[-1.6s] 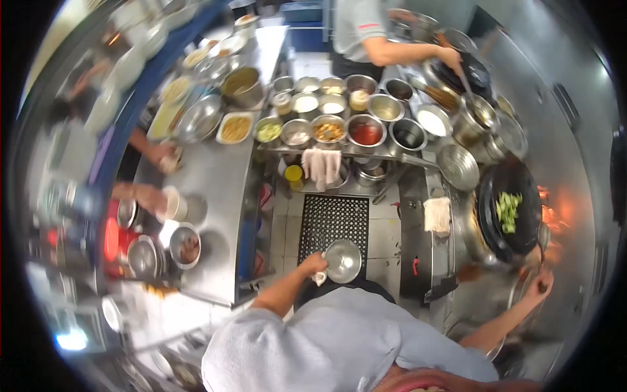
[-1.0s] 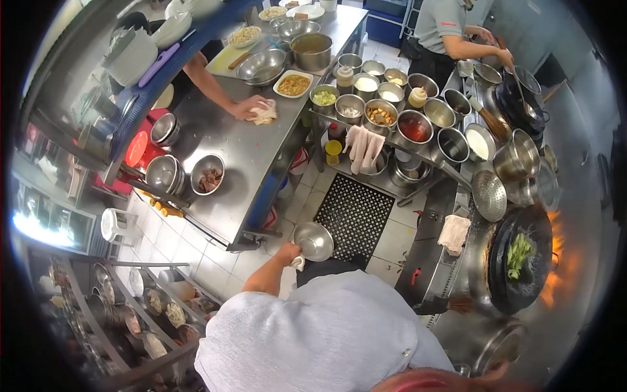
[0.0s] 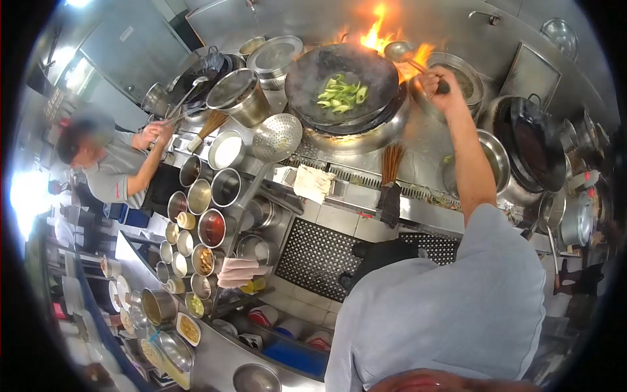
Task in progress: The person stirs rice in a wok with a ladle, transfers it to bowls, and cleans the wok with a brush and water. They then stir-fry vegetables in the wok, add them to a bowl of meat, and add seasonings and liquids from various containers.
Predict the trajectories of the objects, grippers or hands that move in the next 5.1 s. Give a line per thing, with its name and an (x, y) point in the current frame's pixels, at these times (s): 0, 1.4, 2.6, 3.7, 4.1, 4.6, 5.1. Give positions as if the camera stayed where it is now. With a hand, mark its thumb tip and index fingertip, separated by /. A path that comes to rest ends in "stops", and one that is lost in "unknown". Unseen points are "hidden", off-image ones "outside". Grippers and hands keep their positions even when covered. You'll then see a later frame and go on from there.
empty steel bowl: (257, 379) (229, 336) (214, 357) outside outside hidden hidden
steel bowl of meat pieces: hidden (221, 341) (220, 370) (214, 362) (220, 350) (205, 316) (200, 305)
small white cloth: hidden (252, 335) (242, 359) (238, 362) (246, 358) (228, 332) (224, 325)
long steel ladle: (415, 65) (388, 76) hidden hidden hidden hidden hidden
steel serving spoon: hidden hidden hidden (208, 257) (203, 256) (204, 260) (194, 263)
left hand: (269, 390)/outside (259, 335)/(236, 334) (235, 357)/(224, 360) (224, 367)/(230, 363) (231, 358)/(234, 359) (215, 327)/(217, 327) (210, 318)/(212, 317)
right hand: (428, 73)/(430, 77) (430, 79)/(415, 79) (308, 247)/(302, 239) (210, 257)/(209, 254) (200, 254)/(201, 254) (200, 252)/(202, 253) (189, 254)/(191, 257)

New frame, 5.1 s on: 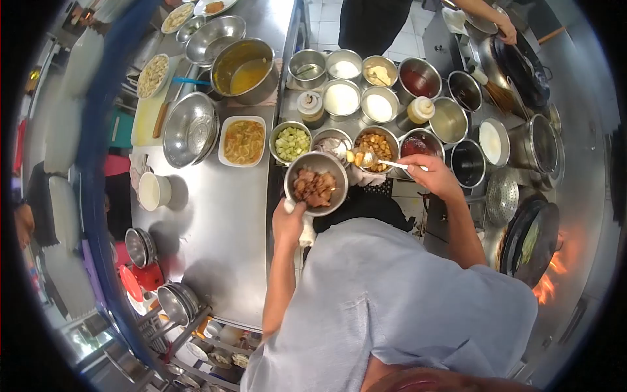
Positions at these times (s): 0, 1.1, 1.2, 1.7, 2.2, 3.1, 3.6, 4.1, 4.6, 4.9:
steel bowl of meat pieces: (316, 183) (258, 226) (258, 220) (274, 177) (292, 189) (292, 187) (297, 176) (318, 151) (311, 165) (326, 152)
small white cloth: (307, 230) (282, 264) (280, 259) (283, 228) (290, 240) (292, 237) (297, 227) (306, 202) (301, 215) (313, 199)
small steel seasoning spoon: (380, 76) hidden hidden hidden (384, 77) (384, 71) (397, 66) (353, 92) (352, 100) (383, 96)
left hand: (303, 203)/(301, 199) (262, 248)/(259, 242) (262, 244)/(259, 238) (270, 206)/(266, 196) (282, 214)/(278, 206) (285, 213)/(280, 204) (287, 202)/(283, 194) (305, 174)/(303, 166) (298, 188)/(298, 183) (311, 174)/(310, 168)
right hand: (409, 166)/(400, 162) (292, 147)/(284, 141) (292, 147)/(286, 141) (295, 131)/(291, 118) (396, 83)/(400, 77) (393, 65)/(397, 69) (426, 63)/(419, 64) (372, 83)/(370, 86) (378, 85)/(373, 90) (405, 88)/(400, 93)

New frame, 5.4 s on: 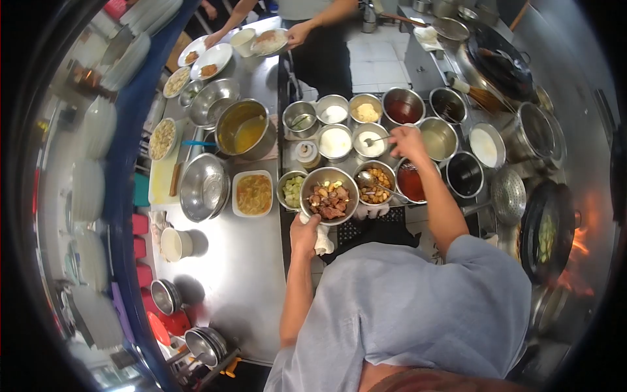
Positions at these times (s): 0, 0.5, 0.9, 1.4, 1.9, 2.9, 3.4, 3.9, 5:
steel bowl of meat pieces: (328, 195) (313, 206) (286, 241) (269, 217) (288, 218) (307, 215) (309, 208) (317, 192) (329, 185)
small white cloth: (322, 240) (309, 256) (299, 281) (283, 261) (296, 265) (306, 260) (305, 254) (312, 242) (318, 233)
grey-capped seasoning bottle: (307, 154) (307, 154) (288, 160) (265, 130) (304, 158) stops
yellow-capped squeeze bottle: (408, 137) (408, 137) (408, 137) (408, 137) (408, 137) (406, 138) (410, 119) (351, 164) (414, 136)
left hand: (319, 216)/(318, 209) (303, 229)/(300, 222) (284, 264)/(281, 257) (267, 243)/(263, 236) (283, 243)/(280, 235) (299, 236)/(297, 232) (298, 230)/(295, 223) (306, 213)/(304, 207) (313, 208)/(313, 201)
right hand: (395, 131)/(392, 134) (350, 161)/(357, 136) (294, 175)/(285, 147) (272, 165)/(250, 174) (344, 153)/(348, 120) (400, 147)/(412, 123) (399, 147)/(405, 101) (369, 164)/(357, 151) (400, 149)/(414, 122)

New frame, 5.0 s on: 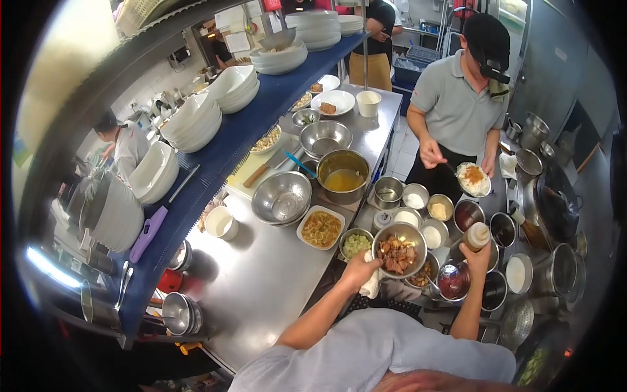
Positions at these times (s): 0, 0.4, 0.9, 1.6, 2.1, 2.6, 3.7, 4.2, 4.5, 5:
steel bowl of meat pieces: (400, 250) (395, 257) (386, 258) (388, 265) (394, 264) (395, 258) (379, 273) (283, 324) (280, 327) (275, 330)
small white cloth: (370, 283) (366, 291) (359, 292) (350, 285) (350, 284) (355, 279) (339, 294) (253, 320) (250, 324) (250, 331)
yellow-capped squeeze bottle: (474, 240) (473, 230) (465, 226) (390, 231) stops
left hand: (380, 261)/(380, 257) (377, 269)/(376, 265) (370, 269)/(369, 266) (369, 269)/(371, 265) (370, 266)/(373, 262) (375, 260)/(379, 258) (354, 278)/(362, 271) (264, 319)/(274, 316) (264, 320)/(272, 317) (263, 325)/(268, 323)
right hand: (461, 246)/(478, 230) (464, 235)/(480, 223) (456, 232)/(471, 220) (517, 244)/(511, 253) (469, 208)/(473, 212) (457, 231)/(459, 234) (429, 309)/(427, 309) outside outside outside

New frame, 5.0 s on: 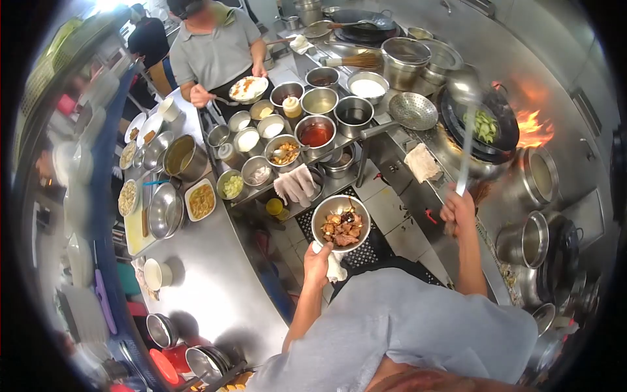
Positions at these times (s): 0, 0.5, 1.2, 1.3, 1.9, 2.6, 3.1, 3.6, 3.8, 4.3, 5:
steel bowl of meat pieces: (341, 223) (336, 227) (336, 212) (337, 212) (333, 197) (246, 223) (199, 285) stops
small white cloth: (335, 269) (338, 272) (336, 260) (338, 260) (336, 243) (266, 261) (244, 271) (235, 260) (237, 258) (239, 256) (244, 336)
long steel ladle: (467, 137) (384, 130) (405, 119) (407, 119) (409, 118) (515, 143) (534, 172) (526, 186) (527, 195) hidden hidden
left hand: (331, 244)/(329, 239) (330, 248)/(327, 244) (328, 234)/(325, 228) (328, 235)/(325, 228) (326, 217)/(322, 212) (263, 249)/(251, 241) (229, 267)/(235, 259) (241, 261)/(226, 258) (248, 261)/(231, 258) (251, 261)/(234, 257) (251, 334)/(240, 341)
right hand: (449, 194)/(449, 188) (395, 154)/(398, 156) (420, 147)/(417, 145) (421, 147)/(419, 145) (431, 156)/(425, 152) (512, 193)/(505, 177) (542, 186)/(542, 185) (528, 197)/(528, 201) (508, 212)/(505, 217) (467, 145)/(470, 162) (229, 244)/(228, 231)

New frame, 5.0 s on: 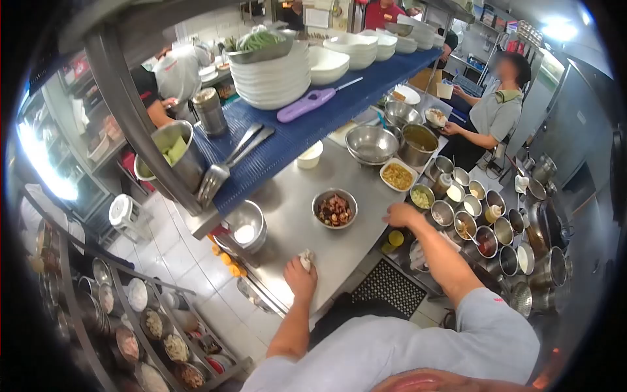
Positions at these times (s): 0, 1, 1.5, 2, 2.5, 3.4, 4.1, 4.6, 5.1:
small white cloth: (306, 260) (308, 258) (290, 261) stops
left hand: (311, 265)/(300, 258) (312, 262)/(300, 257) (294, 261)/(284, 256) stops
right hand: (384, 220)/(390, 214) (371, 234)/(375, 222) (370, 234)/(375, 223) (369, 236)/(378, 220) (370, 235)/(377, 219) (371, 235)/(379, 219) (370, 234)/(378, 224) stops

